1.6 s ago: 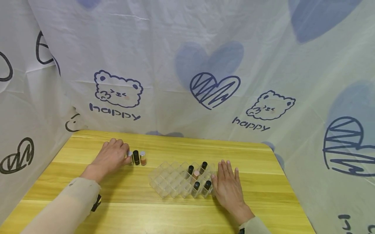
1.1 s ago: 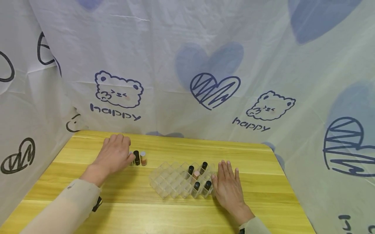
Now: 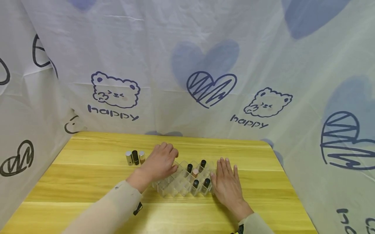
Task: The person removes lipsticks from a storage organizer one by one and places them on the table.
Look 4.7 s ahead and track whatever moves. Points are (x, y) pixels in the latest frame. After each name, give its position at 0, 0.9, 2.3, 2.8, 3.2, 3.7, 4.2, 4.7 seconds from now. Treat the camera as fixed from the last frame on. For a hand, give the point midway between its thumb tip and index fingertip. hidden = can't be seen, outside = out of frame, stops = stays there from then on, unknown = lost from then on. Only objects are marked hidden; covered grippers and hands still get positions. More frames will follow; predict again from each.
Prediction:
black lipstick tube: (189, 170) (189, 170) (191, 168) (191, 166) (189, 161) (175, 155) (156, 152) (127, 143)
left hand: (176, 159) (188, 165) (189, 163) (189, 161) (187, 156) (174, 152) (155, 149) (127, 140)

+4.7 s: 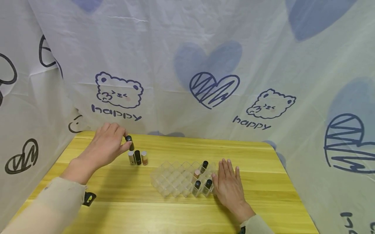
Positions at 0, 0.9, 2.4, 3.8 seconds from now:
black lipstick tube: (130, 143) (116, 153) (125, 158) (125, 157)
left hand: (130, 140) (117, 148) (126, 152) (126, 152)

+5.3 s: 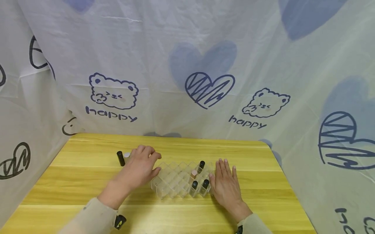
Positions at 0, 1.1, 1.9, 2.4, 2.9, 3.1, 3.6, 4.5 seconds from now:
black lipstick with gold band: (193, 187) (193, 187) (197, 185) (198, 184) (198, 179) (195, 176) (181, 169) (140, 160)
left hand: (160, 161) (194, 179) (194, 178) (196, 177) (196, 172) (193, 170) (179, 164) (141, 157)

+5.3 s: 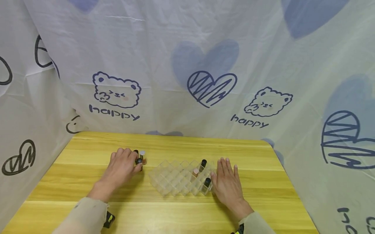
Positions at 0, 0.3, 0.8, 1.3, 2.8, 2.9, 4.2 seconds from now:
left hand: (140, 161) (141, 160) (141, 160) (141, 160) (184, 163) (187, 164) (194, 168)

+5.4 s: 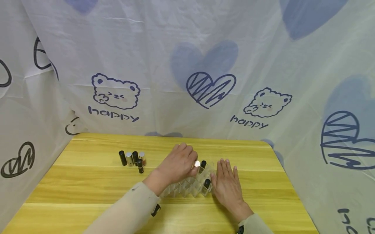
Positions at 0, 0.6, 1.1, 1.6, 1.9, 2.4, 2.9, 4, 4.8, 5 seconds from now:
peach lipstick with shiny cap: (196, 166) (182, 163) (166, 163) (142, 163) (131, 165) (129, 167) (132, 166) stops
left hand: (193, 161) (179, 159) (163, 159) (142, 161) (132, 163) (130, 163) (132, 164) (133, 161) stops

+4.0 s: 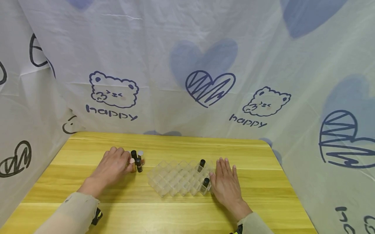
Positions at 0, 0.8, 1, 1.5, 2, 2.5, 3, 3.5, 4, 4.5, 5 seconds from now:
black lipstick tube: (205, 185) (205, 185) (205, 185) (205, 185) (205, 185) (205, 185) (205, 185) (206, 184) (209, 183) (207, 177) (191, 168)
left hand: (132, 160) (132, 160) (132, 160) (146, 153) (180, 163) (199, 173) (203, 176) (204, 177) (207, 175) (204, 169) (189, 163)

